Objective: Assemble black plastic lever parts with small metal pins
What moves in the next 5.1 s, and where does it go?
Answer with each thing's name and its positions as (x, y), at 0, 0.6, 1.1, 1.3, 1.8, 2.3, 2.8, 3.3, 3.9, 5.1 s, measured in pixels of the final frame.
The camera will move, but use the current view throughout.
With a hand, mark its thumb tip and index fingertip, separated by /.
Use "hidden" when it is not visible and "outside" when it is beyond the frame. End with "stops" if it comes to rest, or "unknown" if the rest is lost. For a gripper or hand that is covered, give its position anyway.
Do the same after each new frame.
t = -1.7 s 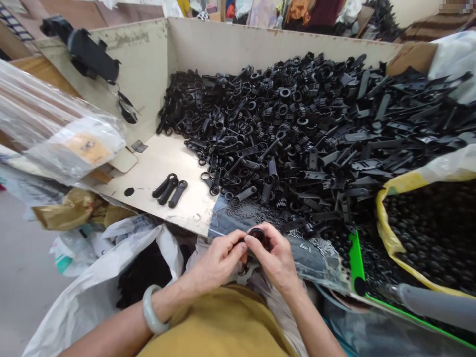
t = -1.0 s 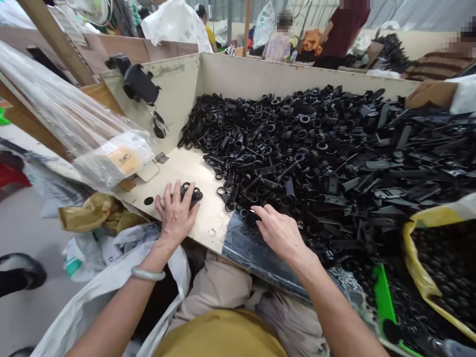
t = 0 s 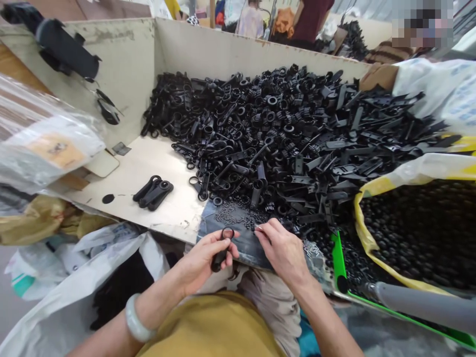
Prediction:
black plastic ring-ended lever: (222, 250) (213, 241) (215, 244) (225, 247) (218, 244) (218, 244) (219, 246) (223, 244) (229, 243) (216, 243)
left hand: (236, 237)/(237, 234) (231, 232)/(229, 229) (238, 231)/(233, 235) (248, 239)/(239, 247) (240, 234)/(234, 243) (241, 234)/(235, 243) (240, 237)/(234, 246) (244, 239)/(236, 247) (250, 233)/(244, 241) (219, 220)/(232, 229)
right hand: (260, 230)/(258, 233) (249, 216)/(245, 216) (252, 222)/(247, 221) (249, 242)/(243, 242) (255, 229)/(252, 231) (245, 234)/(242, 238) (241, 239)/(237, 242) (246, 241)/(242, 242) (253, 238)/(250, 237) (271, 194)/(270, 200)

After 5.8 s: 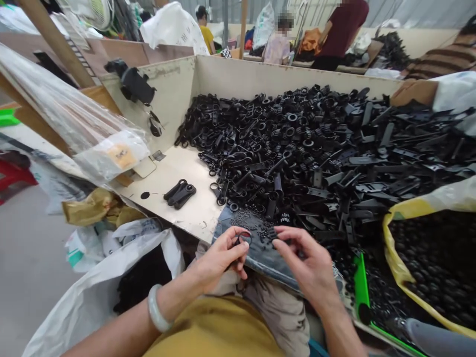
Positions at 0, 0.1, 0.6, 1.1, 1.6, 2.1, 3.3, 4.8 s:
black plastic ring-ended lever: (238, 245) (238, 247) (248, 255) (244, 259) (250, 260) (246, 283) (238, 269) (235, 249)
small black ribbed round insert: (272, 236) (269, 241) (258, 242) (255, 247) hidden hidden (246, 258) (240, 237)
left hand: (253, 241)/(249, 237) (252, 235)/(254, 236) (255, 229)/(263, 249) (255, 231)/(256, 258) (258, 243)/(260, 265) (263, 271)/(263, 287) (251, 279)/(246, 275) (253, 246)/(250, 246)
right hand: (277, 237)/(279, 235) (271, 248)/(271, 235) (259, 248)/(259, 234) (258, 255)/(255, 243) (258, 258)/(256, 250) (261, 286)/(258, 266) (250, 258)/(246, 249) (268, 248)/(263, 246)

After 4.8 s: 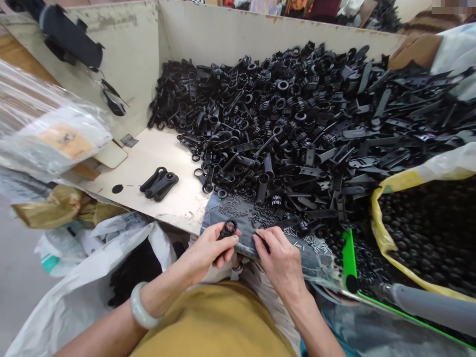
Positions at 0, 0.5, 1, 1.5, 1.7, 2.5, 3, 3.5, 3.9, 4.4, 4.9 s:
black plastic ring-ended lever: (225, 240) (231, 246) (235, 247) (234, 238) (235, 238) (235, 238) (224, 225) (237, 227) (232, 227) (230, 231) (232, 242)
small black ribbed round insert: (230, 227) (238, 230) (243, 231) (238, 232) (239, 232) (239, 231) (228, 220) (238, 214) (231, 214) (229, 216) (233, 233)
left hand: (244, 236)/(241, 234) (239, 236)/(246, 240) (244, 242)/(248, 250) (243, 237)/(242, 246) (244, 238)/(242, 246) (241, 239)/(242, 240) (234, 228)/(233, 227) (252, 234)/(242, 213) (249, 226)/(238, 215) (240, 229)/(240, 216) unknown
right hand: (259, 234)/(255, 233) (252, 243)/(248, 238) (245, 242)/(241, 245) (254, 252)/(244, 236) (255, 251)/(243, 247) (252, 251)/(241, 250) (298, 234)/(298, 219) (267, 246)/(263, 250) (255, 247)/(247, 234) (246, 254)/(242, 241) (241, 243)/(241, 230)

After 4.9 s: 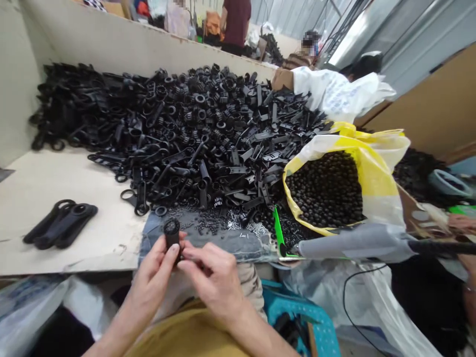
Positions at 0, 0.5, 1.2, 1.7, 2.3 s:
black plastic ring-ended lever: (165, 268) (179, 273) (169, 304) (168, 303) (171, 298)
small black ribbed round insert: (165, 257) (181, 267) (177, 294) (172, 299) (175, 295)
right hand: (181, 260)/(181, 247) (169, 283)/(168, 265) (182, 297)/(178, 285) (181, 298)/(177, 294) (177, 295)/(177, 295)

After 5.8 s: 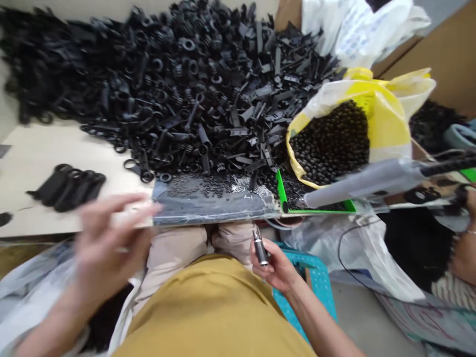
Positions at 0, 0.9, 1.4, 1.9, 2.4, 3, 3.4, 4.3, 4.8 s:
black plastic ring-ended lever: (260, 249) (198, 221) (202, 224) (199, 224) (204, 225) (203, 224) (203, 225) (207, 229) (198, 242)
small black ribbed round insert: hidden (221, 213) (217, 214) (222, 208) (219, 211) (216, 212) (217, 218) (212, 225) (207, 235)
left hand: (173, 235)/(181, 223) (195, 229)/(200, 216) (196, 230)/(203, 217) (195, 229)/(203, 217) (202, 227)/(209, 216) (199, 228)/(207, 216) (199, 229)/(204, 224) (197, 223)/(200, 241) (195, 232)/(192, 256)
right hand: (261, 242)/(254, 252) (212, 219)/(216, 210) (215, 217)/(213, 208) (227, 203)/(217, 201) (222, 209)/(216, 202) (216, 215)/(214, 205) (212, 223)/(213, 215) (205, 231)/(210, 222) (201, 243)/(200, 233)

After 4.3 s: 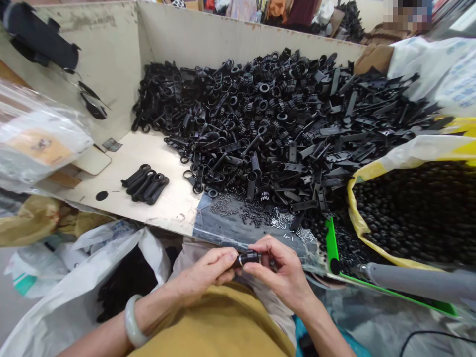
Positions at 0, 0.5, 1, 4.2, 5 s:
black plastic ring-ended lever: (244, 259) (231, 269) (231, 267) (156, 191) (156, 191)
small black ribbed round insert: (252, 258) (244, 266) (237, 265) hidden hidden
left hand: (239, 251)/(235, 270) (233, 258)/(223, 282) (237, 263)/(222, 275) (203, 183)/(197, 165) (208, 208)/(195, 205)
right hand: (245, 263)/(249, 254) (238, 275)/(238, 262) (230, 274)/(235, 269) (261, 253)/(258, 247) (238, 223)/(238, 225)

